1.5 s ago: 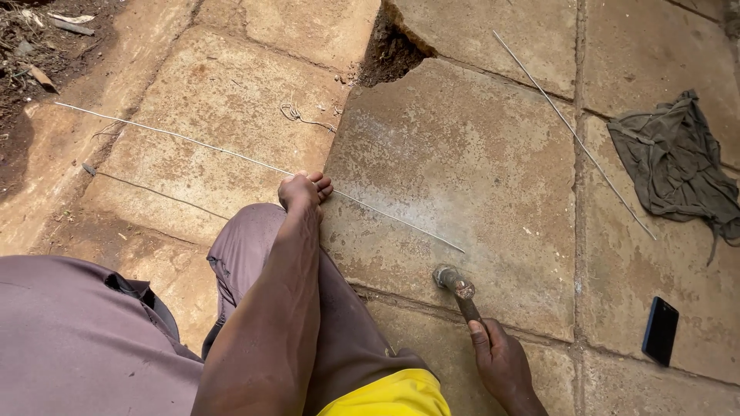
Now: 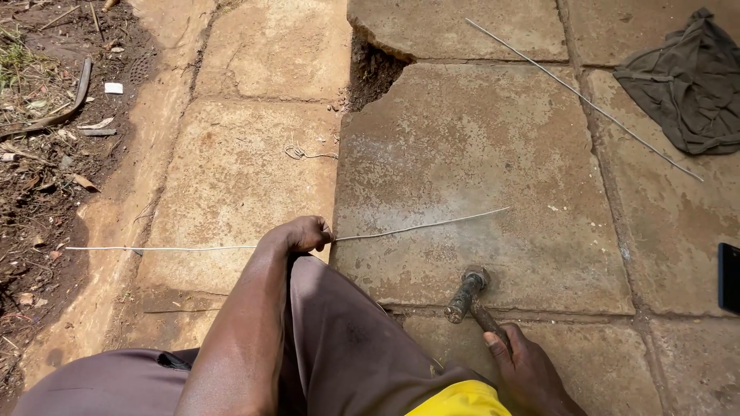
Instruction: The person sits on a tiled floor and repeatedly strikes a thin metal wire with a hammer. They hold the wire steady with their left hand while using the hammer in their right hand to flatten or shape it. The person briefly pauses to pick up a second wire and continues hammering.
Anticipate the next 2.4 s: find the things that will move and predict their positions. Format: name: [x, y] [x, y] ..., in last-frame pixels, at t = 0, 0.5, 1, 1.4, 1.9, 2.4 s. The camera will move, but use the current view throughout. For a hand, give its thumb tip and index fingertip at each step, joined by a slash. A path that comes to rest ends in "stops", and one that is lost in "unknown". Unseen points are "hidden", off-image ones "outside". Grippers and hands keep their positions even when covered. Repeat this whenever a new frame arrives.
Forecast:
thin metal wire: [291, 244] [293, 241] [300, 241] [299, 243] [299, 242] [307, 238]
hammer: [481, 313] [496, 297] [442, 246] [426, 244] [424, 239] [401, 234]
left hand: [333, 239]/[325, 245] [334, 236]/[325, 244] [334, 234]/[325, 245] [322, 241]/[317, 247] [306, 242]/[312, 245] [310, 240]/[311, 243]
right hand: [493, 338]/[493, 345] [507, 309]/[493, 330] [449, 261]/[440, 278] [436, 256]/[432, 274] [432, 248]/[428, 271] [412, 244]/[410, 267]

